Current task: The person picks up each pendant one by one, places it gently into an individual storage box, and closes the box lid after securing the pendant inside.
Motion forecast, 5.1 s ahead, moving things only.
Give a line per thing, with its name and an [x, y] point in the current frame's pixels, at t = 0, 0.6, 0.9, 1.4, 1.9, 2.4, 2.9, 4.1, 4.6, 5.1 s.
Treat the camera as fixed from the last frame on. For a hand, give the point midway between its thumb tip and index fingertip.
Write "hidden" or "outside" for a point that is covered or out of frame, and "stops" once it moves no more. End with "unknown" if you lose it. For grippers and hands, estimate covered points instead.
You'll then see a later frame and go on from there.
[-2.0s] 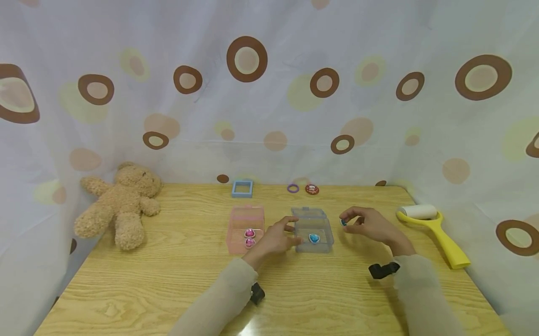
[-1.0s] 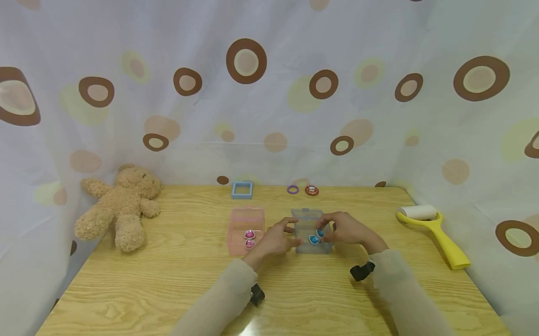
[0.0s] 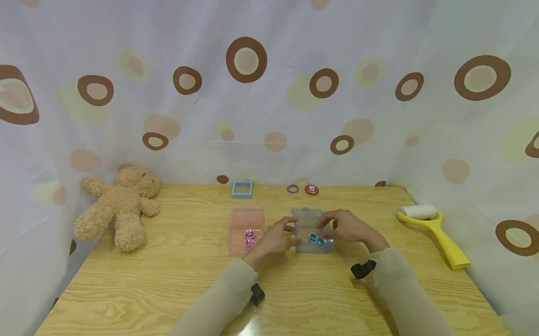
left hand: [306, 226] [306, 226] [305, 226] [306, 226] [306, 226] [306, 227] [306, 227] [305, 224] [304, 225] [296, 219]
right hand: [323, 229] [329, 213] [328, 212] [328, 210] [331, 200] [335, 200] [334, 211] [331, 226] [332, 223] [325, 210]

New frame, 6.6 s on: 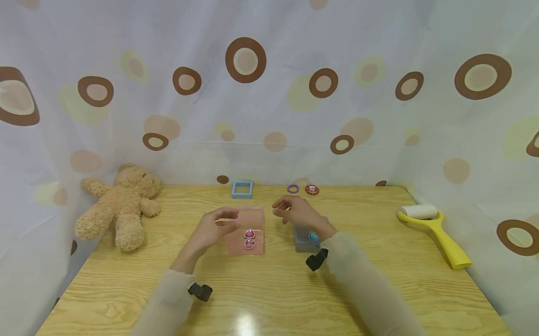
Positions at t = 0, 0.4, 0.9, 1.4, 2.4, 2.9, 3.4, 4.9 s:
left hand: [246, 216] [240, 218] [238, 226] [237, 231] [237, 231] [236, 230] [240, 230] [237, 225]
right hand: [279, 208] [271, 209] [268, 213] [267, 214] [268, 208] [266, 211] [269, 210] [266, 220]

